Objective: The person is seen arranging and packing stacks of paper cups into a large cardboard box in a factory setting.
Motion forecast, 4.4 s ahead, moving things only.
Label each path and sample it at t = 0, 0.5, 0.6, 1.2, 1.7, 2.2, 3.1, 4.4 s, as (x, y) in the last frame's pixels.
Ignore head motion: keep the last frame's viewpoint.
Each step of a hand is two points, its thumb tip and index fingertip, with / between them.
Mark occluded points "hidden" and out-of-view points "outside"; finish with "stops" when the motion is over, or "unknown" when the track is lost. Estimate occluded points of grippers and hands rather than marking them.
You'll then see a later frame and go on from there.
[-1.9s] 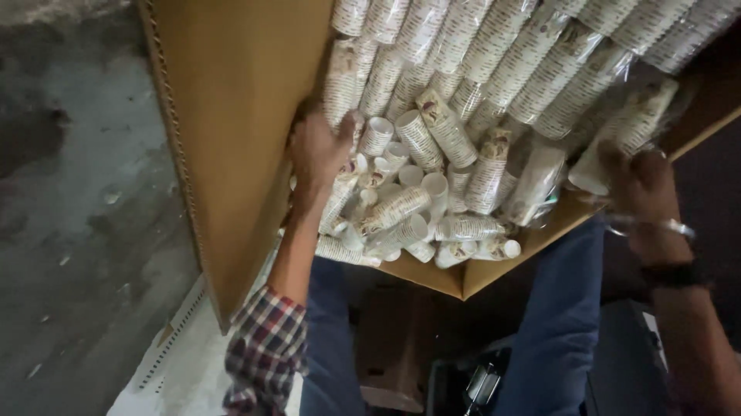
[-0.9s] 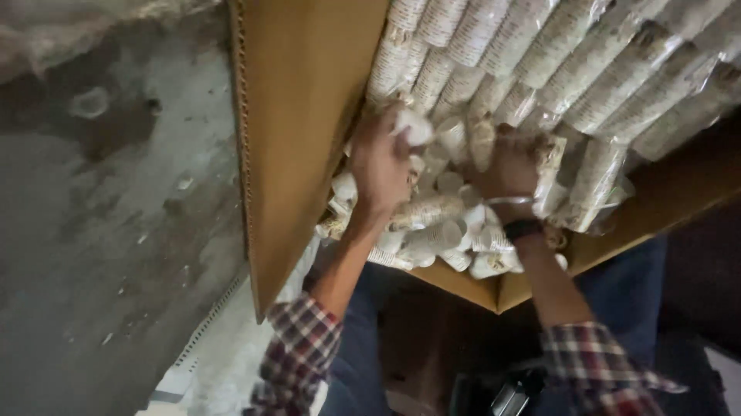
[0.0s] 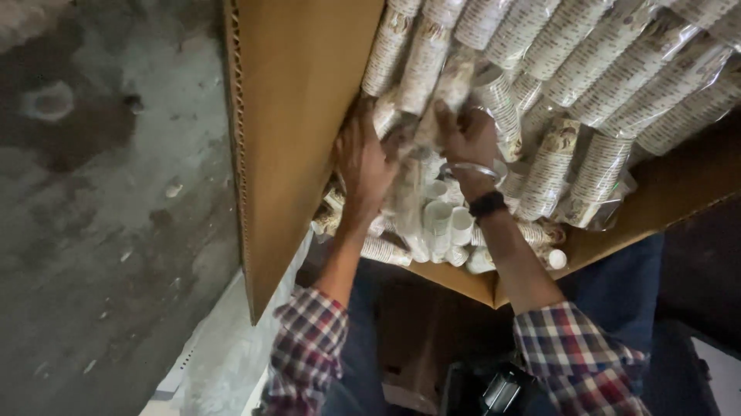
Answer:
wrapped paper cup stack: (447, 98) (454, 77) stops
wrapped paper cup stack: (500, 113) (500, 113) (500, 113) (535, 134) (537, 105) (528, 100) stops
wrapped paper cup stack: (546, 170) (546, 170) (546, 170) (546, 170) (569, 150) (555, 110) (534, 118) (534, 118)
wrapped paper cup stack: (596, 179) (596, 179) (596, 179) (596, 179) (596, 179) (596, 179) (574, 188) (555, 139)
wrapped paper cup stack: (384, 116) (400, 126) (422, 62) (414, 26) stops
wrapped paper cup stack: hidden hidden hidden (482, 134) (490, 90) (483, 90) stops
wrapped paper cup stack: hidden hidden hidden hidden hidden hidden (611, 183) (584, 191)
left hand: (393, 133)/(371, 97) (414, 152)/(375, 114) (428, 127)/(387, 93) (496, 155)/(472, 132) (513, 126)/(492, 107) (513, 113)/(496, 101) (527, 197)/(541, 173) (577, 221)/(555, 192)
right hand: (437, 104)/(458, 125) (509, 101)/(493, 96) (543, 111)/(509, 104) (516, 166)/(523, 149) (533, 143)/(585, 116) (528, 132)/(556, 120) (572, 210)/(600, 209) (585, 227)/(565, 214)

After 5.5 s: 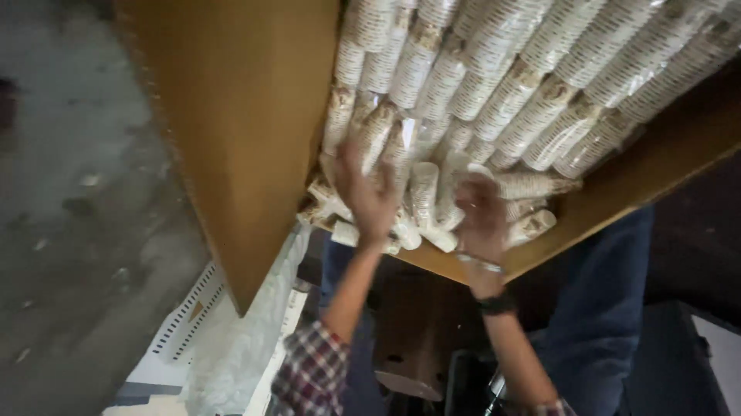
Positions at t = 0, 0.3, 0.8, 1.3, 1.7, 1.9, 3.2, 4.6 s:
wrapped paper cup stack: (399, 150) (399, 150) (399, 150) (399, 150) (372, 158) (384, 131) stops
wrapped paper cup stack: hidden (399, 136) (540, 66) (564, 51) stops
left hand: (396, 162)/(359, 138) (354, 160)/(351, 150) (338, 171)/(338, 151) (333, 134)/(339, 126) (384, 177)/(361, 151) (387, 150)/(373, 130) (350, 224)/(347, 229) (443, 173)/(450, 163)
right hand: (478, 199)/(482, 177) (364, 161)/(408, 139) (462, 152)/(466, 130) (385, 166)/(399, 136) (424, 182)/(452, 174) (411, 200)/(433, 199) (460, 214)/(445, 195) (462, 202)/(468, 207)

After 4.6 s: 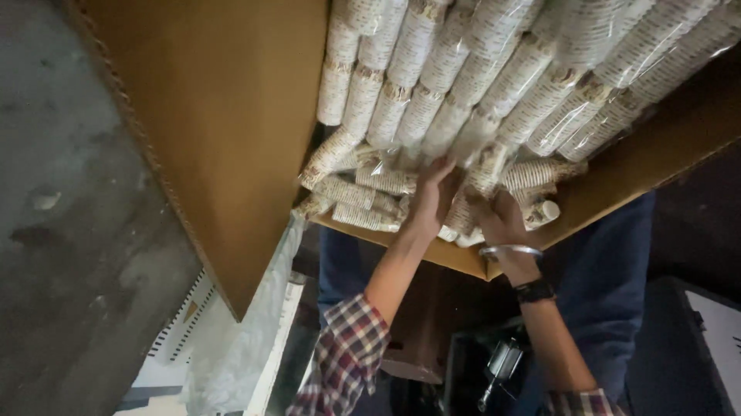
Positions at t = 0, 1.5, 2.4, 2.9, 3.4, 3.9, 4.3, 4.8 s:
wrapped paper cup stack: hidden hidden (507, 210) (480, 82) stops
wrapped paper cup stack: (315, 206) (315, 206) (315, 206) (315, 206) (291, 208) (305, 203) (302, 198) (306, 146)
left hand: (448, 165)/(453, 153) (417, 169)/(407, 156) (484, 248)/(479, 201) (397, 164)/(368, 133) (326, 185)/(328, 181) (291, 209)/(293, 209) (284, 223)/(289, 214) (298, 170)/(308, 167)
right hand: (469, 194)/(474, 199) (500, 171)/(529, 172) (510, 236)/(498, 230) (535, 191)/(528, 177) (325, 187)/(335, 162) (347, 182)/(375, 164) (340, 185)/(363, 170) (321, 178)/(350, 164)

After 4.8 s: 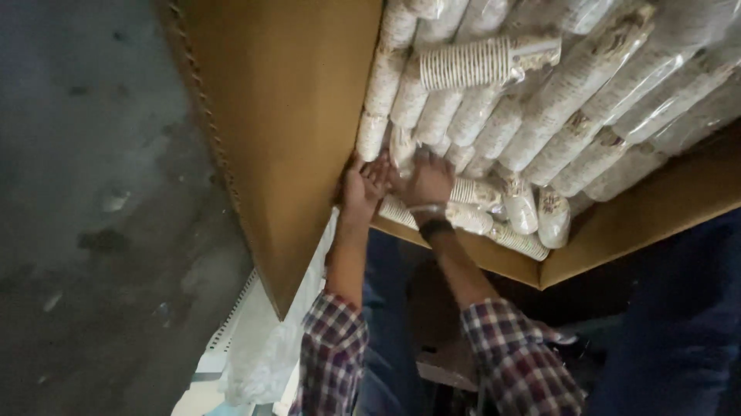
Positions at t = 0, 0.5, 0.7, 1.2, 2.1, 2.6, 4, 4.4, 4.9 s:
wrapped paper cup stack: (401, 214) (401, 214) (401, 214) (401, 214) (401, 214) (401, 214) (401, 214) (401, 214) (427, 213)
wrapped paper cup stack: hidden (376, 204) (395, 214) (398, 179) (428, 160) stops
wrapped paper cup stack: hidden (417, 199) (417, 199) (417, 199) (424, 192) (424, 203) (509, 185) stops
wrapped paper cup stack: (553, 217) (553, 217) (553, 217) (553, 217) (553, 217) (553, 217) (567, 205) (551, 209) (551, 209)
wrapped paper cup stack: (518, 242) (518, 242) (518, 242) (518, 242) (518, 242) (518, 242) (518, 242) (518, 242) (531, 278)
left hand: (358, 161)/(367, 158) (384, 211)/(374, 194) (403, 226)/(377, 191) (370, 212)/(377, 198) (416, 183)/(413, 180) (404, 205)/(389, 210) (476, 199)/(494, 199) (486, 214)/(483, 204) (428, 224)/(424, 196)
right hand: (389, 170)/(419, 156) (450, 209)/(463, 195) (459, 196)/(460, 180) (446, 200)/(471, 192) (465, 221)/(485, 204) (466, 183)/(487, 180) (535, 211)/(551, 199) (529, 231)/(542, 219) (507, 280)/(520, 278)

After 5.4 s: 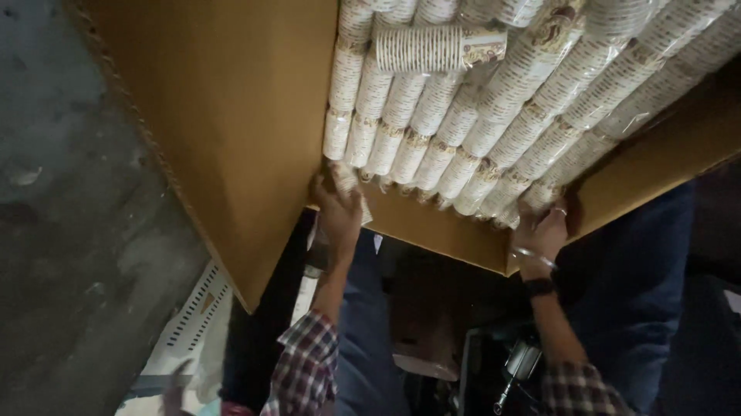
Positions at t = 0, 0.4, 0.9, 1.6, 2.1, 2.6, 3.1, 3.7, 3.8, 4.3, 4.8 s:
wrapped paper cup stack: hidden hidden hidden hidden hidden hidden hidden outside outside (359, 126) (326, 141)
wrapped paper cup stack: (439, 49) (439, 49) (420, 242) (407, 201) (414, 201) stops
wrapped paper cup stack: (533, 60) (533, 60) (533, 60) (477, 206) (455, 223) (476, 217) hidden hidden hidden hidden hidden
wrapped paper cup stack: (350, 191) (346, 174) (352, 177) (352, 177) (352, 177) (352, 177) (352, 177) (352, 177) (352, 177) hidden hidden
wrapped paper cup stack: (619, 16) (619, 16) (619, 16) (619, 16) (619, 16) outside (486, 228) (475, 226) (494, 251) stops
wrapped paper cup stack: hidden hidden hidden hidden hidden hidden hidden outside outside outside (352, 167)
left hand: (356, 187)/(319, 171) (365, 182)/(357, 167) (410, 257)/(413, 217) (397, 185)/(382, 188) (395, 205)/(392, 203) (457, 181)/(455, 169) (457, 234)/(468, 204) (429, 154)/(422, 141) (412, 105)/(390, 85) (378, 157)/(360, 140) (327, 177)/(323, 163)
right hand: (522, 203)/(557, 197) (457, 98)/(465, 56) (432, 261)/(444, 238) (482, 246)/(498, 215) (454, 237)/(462, 209) (549, 98)/(628, 42) (498, 261)/(517, 238) (491, 239)/(487, 224) (490, 246)/(487, 227) outside (343, 198)/(351, 181)

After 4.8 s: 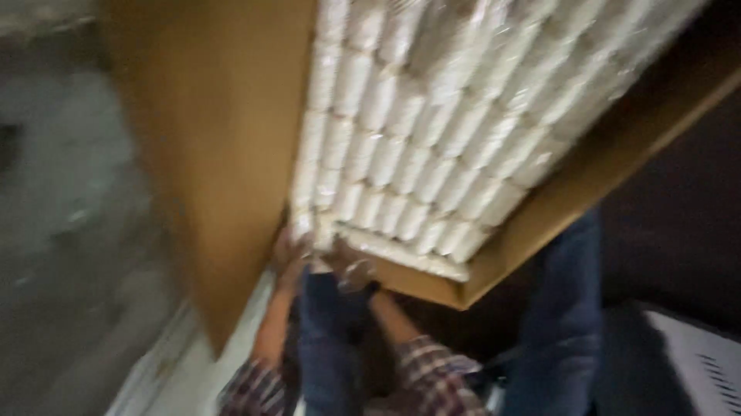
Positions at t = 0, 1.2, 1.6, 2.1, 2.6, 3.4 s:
wrapped paper cup stack: (303, 208) (259, 206) stops
wrapped paper cup stack: (325, 229) (326, 186) (323, 190) (318, 196) (313, 202) (313, 202)
wrapped paper cup stack: (458, 92) (458, 92) (454, 76) (363, 269) (373, 202) (352, 207)
wrapped paper cup stack: hidden (396, 20) (396, 20) (378, 117) (335, 274) (333, 224)
left hand: (304, 239)/(300, 227) (325, 231)/(316, 227) (363, 89)/(353, 79) (375, 158)/(341, 123) (336, 290)/(328, 284) (338, 261)/(318, 235)
right hand: (319, 257)/(325, 241) (343, 207)/(348, 204) (424, 111)/(478, 76) (359, 277)/(367, 273) (356, 235)/(374, 233) (402, 229)/(411, 198)

